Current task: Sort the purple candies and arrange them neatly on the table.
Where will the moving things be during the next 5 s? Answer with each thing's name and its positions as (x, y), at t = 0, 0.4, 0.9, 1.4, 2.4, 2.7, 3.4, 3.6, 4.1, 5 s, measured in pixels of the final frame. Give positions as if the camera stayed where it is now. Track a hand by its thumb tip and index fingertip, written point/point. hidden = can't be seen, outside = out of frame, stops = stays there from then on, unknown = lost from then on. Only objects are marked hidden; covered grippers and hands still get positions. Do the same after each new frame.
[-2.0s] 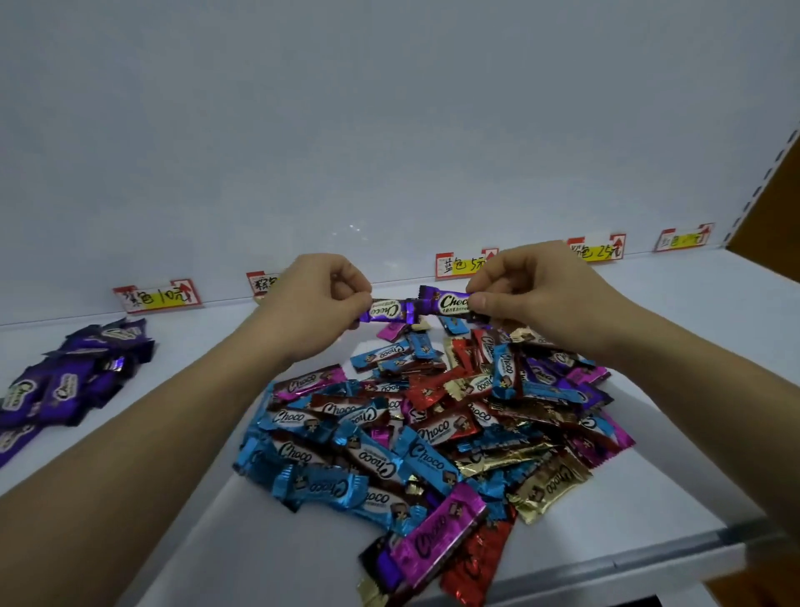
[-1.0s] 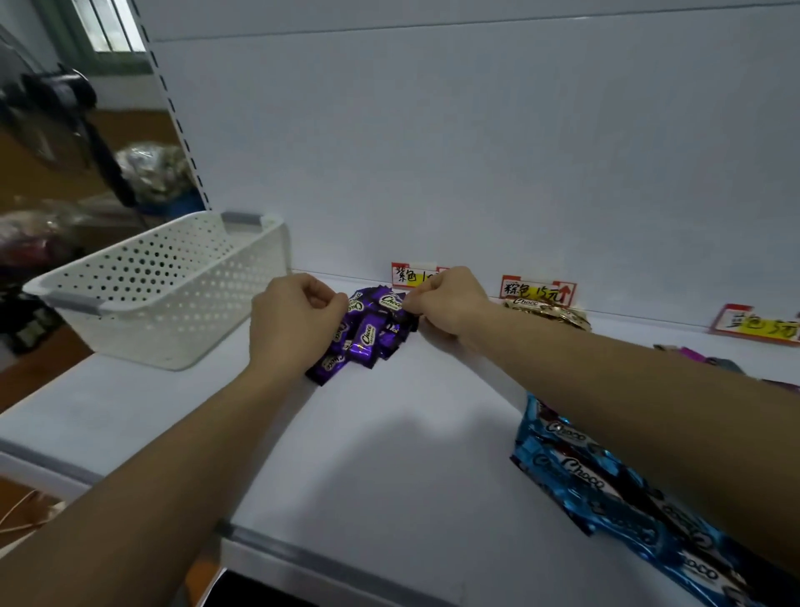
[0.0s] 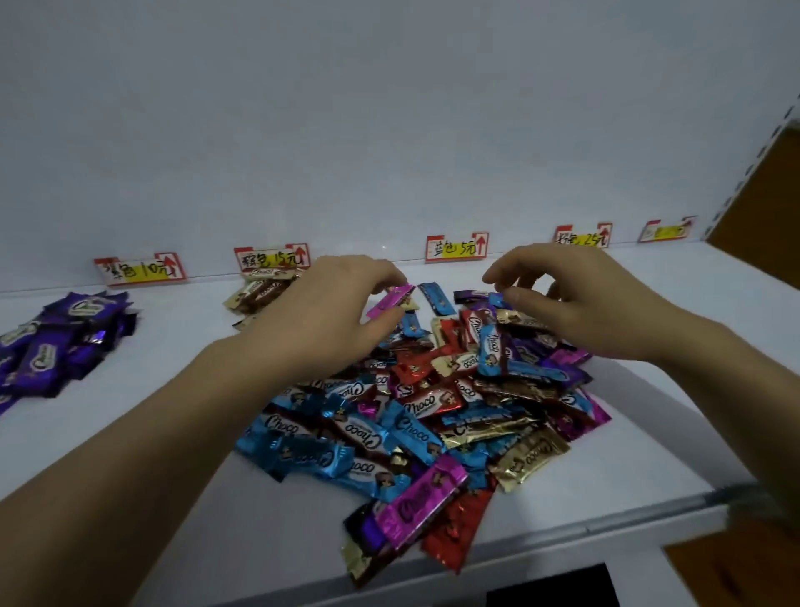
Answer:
purple Choco candy: (475, 298) (475, 298) (454, 288) (371, 277) (23, 351) hidden hidden hidden hidden hidden
purple Choco candy: hidden (525, 345) (513, 336) (454, 279) (63, 308) (75, 307) (75, 307) (75, 307) hidden hidden
purple Choco candy: hidden hidden hidden (528, 355) (528, 355) (528, 355) (528, 355) (528, 355) (528, 355) (219, 310)
purple Choco candy: hidden hidden hidden hidden hidden hidden (486, 316) (486, 316) (503, 282) (341, 279)
left hand: (408, 302)/(410, 272) (462, 294)/(489, 270) (463, 296)/(463, 274) (359, 281)/(371, 270) outside (53, 329)/(32, 329) (379, 314)/(386, 303) (402, 298)/(407, 294) (518, 345)/(530, 329) (195, 315)/(206, 311)
right hand: (505, 290)/(484, 282) (515, 352)/(539, 340) (499, 347)/(512, 345) (460, 265)/(463, 270) (77, 289)/(100, 296) (175, 277)/(179, 284) (459, 272)/(443, 273) (486, 300)/(458, 293) (497, 286)/(498, 289) (358, 273)/(368, 262)

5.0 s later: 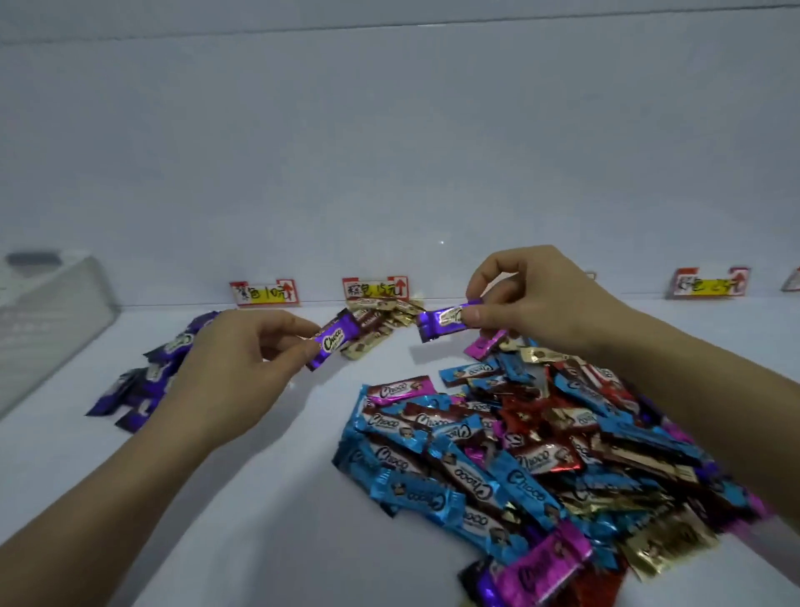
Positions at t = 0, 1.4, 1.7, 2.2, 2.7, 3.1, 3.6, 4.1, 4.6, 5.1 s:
purple Choco candy: (449, 319) (211, 329) (211, 329) hidden hidden hidden hidden hidden hidden hidden
purple Choco candy: hidden hidden hidden hidden hidden (629, 367) (516, 308) (226, 339) (159, 348) hidden
purple Choco candy: hidden hidden hidden (654, 372) (664, 372) (673, 373) (588, 334) (320, 330) (195, 326) hidden
left hand: (313, 342)/(323, 339) (334, 344)/(337, 309) (451, 346)/(461, 311) (590, 352)/(598, 354) (622, 355)/(608, 349) (642, 364)/(618, 351) (512, 289)/(500, 305) (213, 334)/(210, 342) (142, 345)/(133, 371) (278, 341)/(276, 318)
right hand: (464, 313)/(473, 302) (419, 328)/(397, 311) (551, 316)/(530, 307) (653, 357)/(644, 357) (654, 377)/(635, 357) (677, 386)/(666, 363) (612, 339)/(596, 328) (348, 327)/(345, 325) (208, 318)/(228, 326) (405, 324)/(392, 316)

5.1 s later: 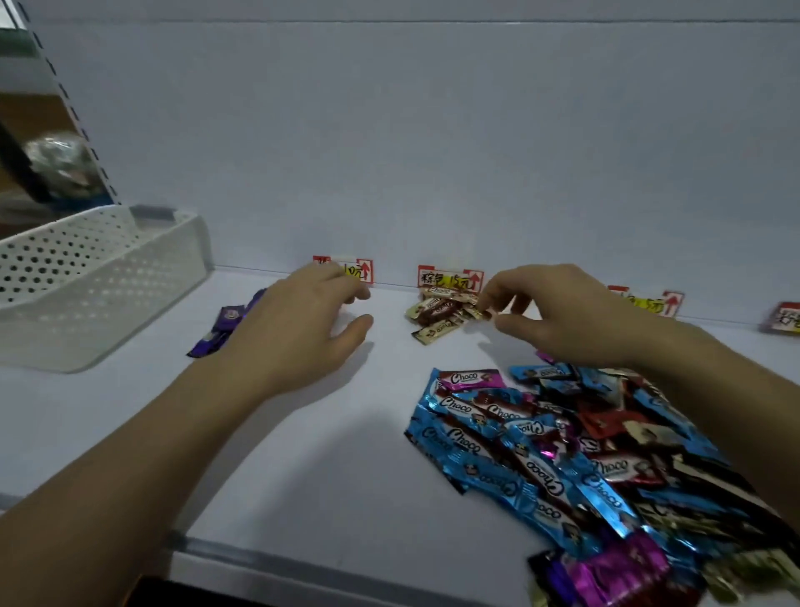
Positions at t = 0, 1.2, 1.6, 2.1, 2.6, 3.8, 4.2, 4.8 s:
gold and brown Choco candy: hidden (675, 343) (647, 339) (475, 290) (475, 302) hidden hidden hidden
gold and brown Choco candy: hidden (684, 459) (632, 373) (413, 304) (430, 305) hidden hidden hidden
gold and brown Choco candy: hidden hidden hidden hidden hidden (577, 346) (496, 316) (443, 303)
gold and brown Choco candy: hidden hidden hidden hidden hidden (635, 365) (590, 322) (486, 309)
left hand: (369, 316)/(367, 294) (747, 499)/(724, 465) (637, 381)/(633, 396) (398, 296)/(403, 301) (413, 299)/(420, 295) (570, 340)/(575, 331) (481, 315)/(483, 312) (435, 306)/(429, 293)
right hand: (491, 318)/(478, 308) (666, 360)/(673, 369) (651, 334)/(639, 330) (497, 292)/(494, 288) (478, 292)/(498, 293) (656, 369)/(656, 364) (602, 330)/(612, 337) (501, 308)/(508, 320)

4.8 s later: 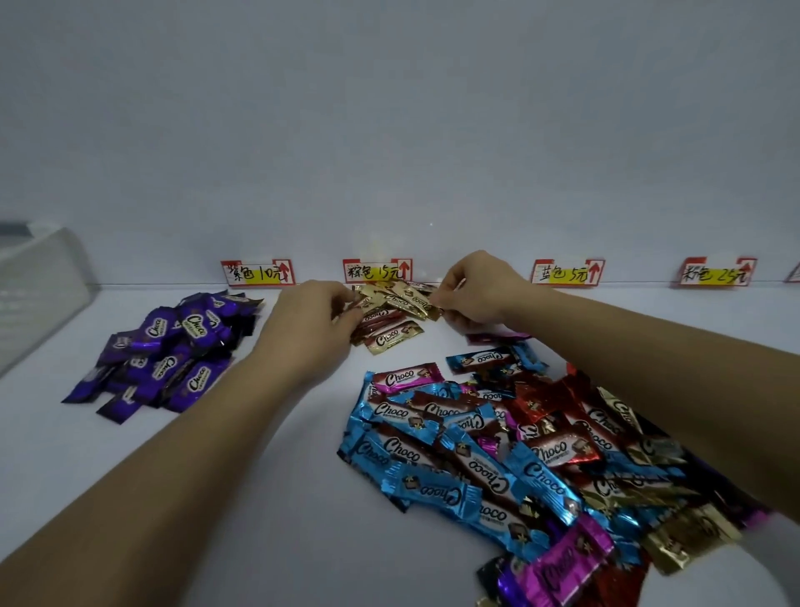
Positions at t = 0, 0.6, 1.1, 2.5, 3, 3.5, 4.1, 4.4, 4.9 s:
gold and brown Choco candy: hidden (613, 483) (620, 486) (369, 308) (383, 316) (392, 309) hidden hidden hidden
gold and brown Choco candy: (655, 449) (655, 449) (650, 447) (412, 293) hidden hidden hidden hidden hidden
blue Choco candy: hidden hidden hidden hidden hidden (535, 295) (559, 297) stops
blue Choco candy: (556, 326) (556, 326) (556, 326) (556, 326) (556, 326) (556, 326) (555, 325) (559, 330) (576, 322)
blue Choco candy: (480, 359) (480, 359) (480, 359) (480, 359) (480, 359) (480, 359) (480, 359) (486, 356) (467, 323)
left hand: (361, 302)/(355, 288) (445, 330)/(456, 308) (656, 517)/(631, 457) (347, 300)/(353, 303) (364, 306)/(370, 310) (383, 298)/(370, 307) (471, 358)/(484, 352) (489, 359)/(487, 339) (469, 297)/(465, 305)
right hand: (432, 295)/(441, 307) (592, 331)/(574, 327) (659, 457)/(645, 428) (426, 287)/(423, 291) (409, 302)/(400, 304) (554, 295)/(564, 312) (549, 327)/(570, 326) (573, 325)/(574, 329) (586, 318)/(590, 314)

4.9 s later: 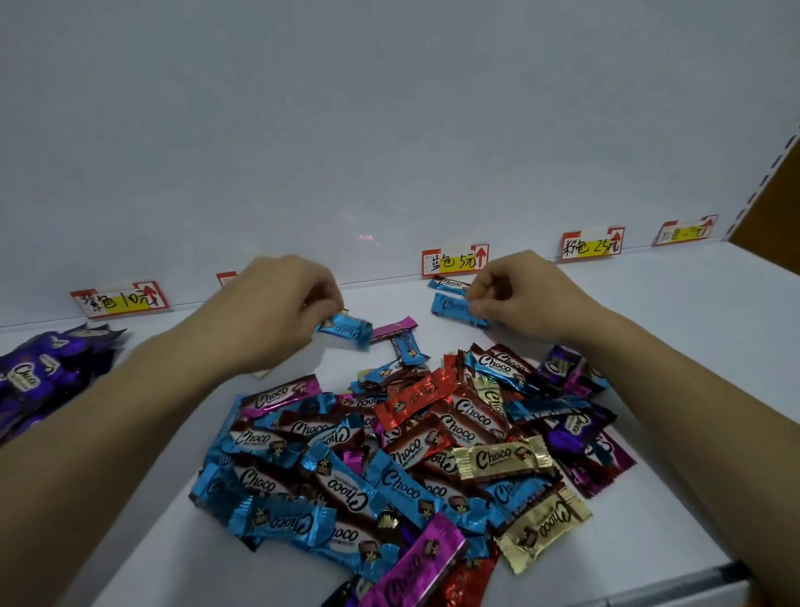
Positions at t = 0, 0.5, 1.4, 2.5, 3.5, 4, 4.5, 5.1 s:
blue Choco candy: (459, 310) (477, 286) hidden hidden hidden hidden hidden hidden
blue Choco candy: (344, 328) (436, 286) (442, 291) hidden hidden hidden hidden hidden
blue Choco candy: (408, 348) (408, 348) (392, 308) (451, 289) hidden hidden hidden hidden
blue Choco candy: (499, 370) (499, 370) (499, 354) (482, 289) hidden hidden hidden hidden
blue Choco candy: hidden hidden (400, 367) (400, 367) (410, 313) (440, 293) (448, 300) hidden
blue Choco candy: hidden (558, 329) (558, 329) (558, 329) (487, 286) (481, 272) (475, 278) (475, 278)
left hand: (339, 301)/(339, 309) (431, 272)/(420, 276) (396, 316)/(403, 301) (415, 306)/(417, 311) (406, 310)/(402, 312) (432, 284)/(419, 286) (404, 308)/(398, 305) (364, 384)/(375, 374)
right hand: (470, 305)/(472, 301) (497, 264)/(493, 262) (492, 332)/(497, 328) (520, 295)/(511, 282) (512, 276)/(509, 279) (506, 275)/(500, 287) (480, 298)/(472, 295) (539, 421)/(512, 397)

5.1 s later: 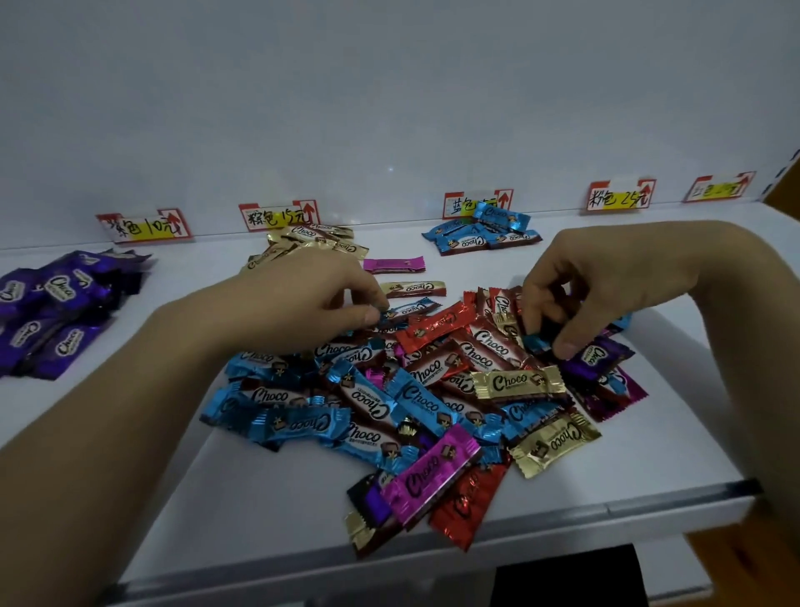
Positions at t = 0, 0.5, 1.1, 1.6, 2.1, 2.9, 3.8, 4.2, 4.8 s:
blue Choco candy: (405, 310) (418, 281) (456, 226) hidden hidden hidden hidden hidden hidden
blue Choco candy: (545, 343) (529, 270) (493, 222) hidden hidden hidden hidden hidden hidden
blue Choco candy: hidden hidden hidden hidden (326, 333) (339, 336) (462, 234) (460, 247) (460, 247)
blue Choco candy: hidden hidden hidden hidden (334, 350) (384, 322) (491, 214) (490, 217) hidden
left hand: (385, 311)/(395, 306) (399, 269)/(398, 278) (445, 225)/(429, 234) (384, 257)/(382, 255) (323, 316)/(344, 304) (339, 328)/(339, 322) (447, 231)/(445, 229) (429, 239)/(442, 221) (383, 288)/(404, 264)
right hand: (556, 350)/(530, 331) (532, 250)/(534, 261) (512, 220)/(527, 208) (461, 228)/(456, 222) (356, 354)/(350, 326) (403, 308)/(398, 303) (501, 210)/(517, 213) (510, 202)/(507, 201) (466, 226)/(451, 218)

